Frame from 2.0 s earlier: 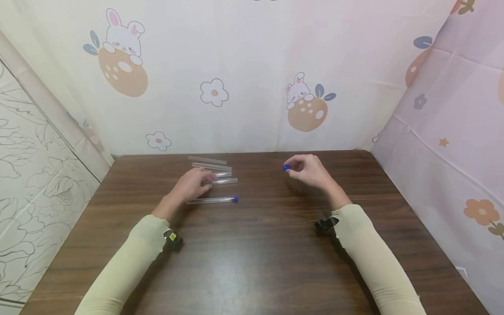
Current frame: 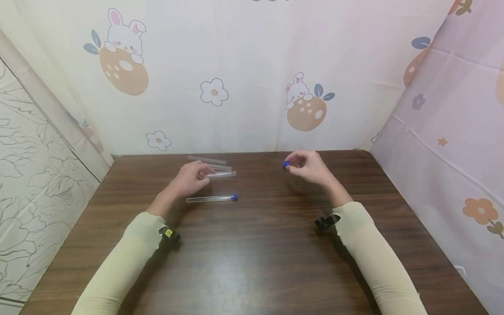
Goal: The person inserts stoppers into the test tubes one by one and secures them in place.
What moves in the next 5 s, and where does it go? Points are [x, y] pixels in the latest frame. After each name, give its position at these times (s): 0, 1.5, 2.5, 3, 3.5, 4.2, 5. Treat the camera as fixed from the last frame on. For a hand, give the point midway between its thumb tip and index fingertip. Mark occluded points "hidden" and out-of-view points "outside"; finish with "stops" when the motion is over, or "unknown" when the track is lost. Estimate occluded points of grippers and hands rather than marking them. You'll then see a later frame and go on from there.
clear test tube: [213, 175] [208, 164] [207, 163] [207, 165] [211, 166] [218, 168] [226, 169]
blue stopper: [287, 163] [288, 156] [289, 156] [287, 159] [283, 162] [279, 164] [274, 167]
left hand: [217, 176] [213, 165] [210, 164] [211, 166] [215, 168] [221, 169] [228, 170]
right hand: [295, 165] [296, 157] [297, 158] [295, 160] [292, 163] [289, 166] [284, 168]

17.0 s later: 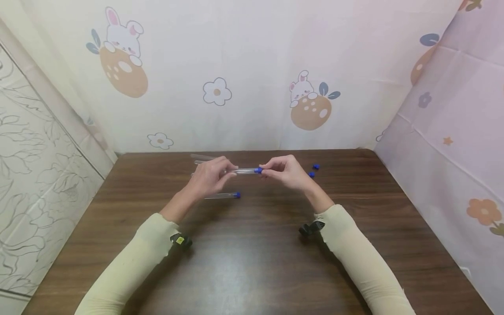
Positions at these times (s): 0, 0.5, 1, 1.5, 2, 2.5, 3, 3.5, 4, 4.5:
clear test tube: [237, 171] [238, 173] [239, 174] [238, 173] [233, 170] [225, 170] [221, 172] [218, 168] [215, 164] [214, 163]
blue stopper: [258, 171] [260, 172] [261, 172] [261, 172] [256, 168] [248, 167] [243, 169] [240, 165] [236, 160] [236, 159]
left hand: [242, 173] [245, 174] [245, 175] [245, 175] [240, 172] [232, 172] [227, 173] [224, 170] [222, 165] [221, 163]
right hand: [269, 172] [271, 173] [271, 174] [271, 173] [274, 169] [283, 168] [288, 167] [293, 161] [298, 152] [300, 147]

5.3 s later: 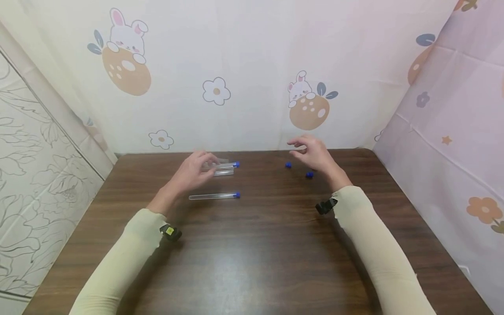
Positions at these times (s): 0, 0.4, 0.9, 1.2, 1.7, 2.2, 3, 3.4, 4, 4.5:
clear test tube: [215, 166] [218, 173] [216, 177] [214, 179] [214, 184] [213, 185] stops
blue stopper: [236, 164] [239, 172] [236, 176] [235, 178] [234, 183] [233, 184] stops
blue stopper: [288, 165] [288, 165] [288, 165] [288, 165] [288, 165] [287, 165] [287, 165] [288, 164] [289, 159] [289, 155]
left hand: [223, 168] [225, 174] [225, 178] [223, 180] [221, 183] [221, 186] [221, 187] [220, 186] [220, 177] [218, 170]
right hand: [298, 149] [297, 153] [297, 155] [296, 158] [296, 162] [295, 163] [296, 164] [296, 164] [297, 159] [298, 156]

